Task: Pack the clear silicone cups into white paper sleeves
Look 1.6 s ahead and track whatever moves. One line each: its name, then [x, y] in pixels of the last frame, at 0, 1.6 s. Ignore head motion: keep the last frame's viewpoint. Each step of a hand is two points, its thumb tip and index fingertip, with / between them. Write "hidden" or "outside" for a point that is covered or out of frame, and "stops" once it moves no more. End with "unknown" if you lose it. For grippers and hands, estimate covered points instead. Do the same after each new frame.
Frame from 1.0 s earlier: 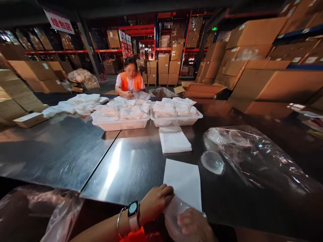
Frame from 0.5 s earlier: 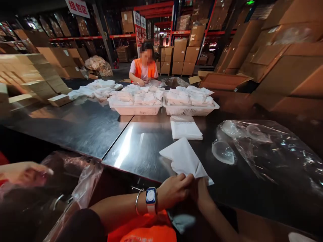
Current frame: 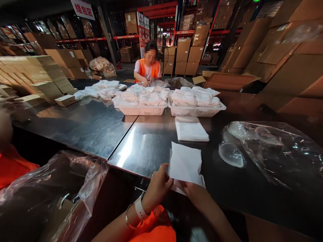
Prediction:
white paper sleeve: [186, 166] [187, 174]
left hand: [170, 179]/[171, 166] [161, 165]/[174, 160]
right hand: [178, 179]/[177, 181] [245, 209]/[240, 199]

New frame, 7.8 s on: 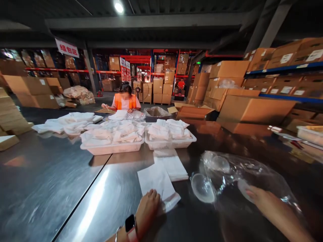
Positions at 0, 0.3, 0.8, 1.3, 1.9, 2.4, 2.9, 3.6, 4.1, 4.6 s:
white paper sleeve: [157, 185] [158, 191] [150, 205] [155, 210] [152, 204] [141, 199] [155, 208] [159, 199] [163, 202] [162, 214]
clear silicone cup: [203, 188] [199, 183] [192, 195] outside [181, 217] [181, 209] hidden hidden hidden hidden
clear silicone cup: [246, 190] [203, 189] hidden hidden hidden hidden hidden hidden hidden hidden
left hand: [155, 202]/[158, 201] [153, 204]/[160, 198] [142, 216]/[148, 209] [147, 232]/[160, 222] [166, 241]/[166, 239] [156, 221]/[163, 209] [154, 238]/[168, 221] [164, 226]/[171, 212] outside/[185, 225] outside/[143, 215]
right hand: [246, 189]/[245, 194] [205, 199]/[196, 192] [201, 205]/[191, 192] outside [176, 236]/[164, 234] [184, 225]/[173, 218] unknown

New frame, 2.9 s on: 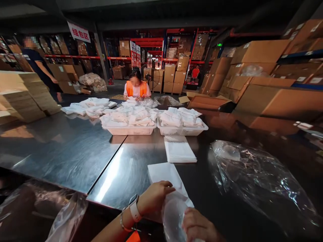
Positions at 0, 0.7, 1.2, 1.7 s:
white paper sleeve: [167, 180] [170, 174] [174, 177] [172, 186]
left hand: [165, 200]/[177, 191] [174, 194]/[181, 185] [181, 206]/[193, 194] [160, 203]/[156, 185]

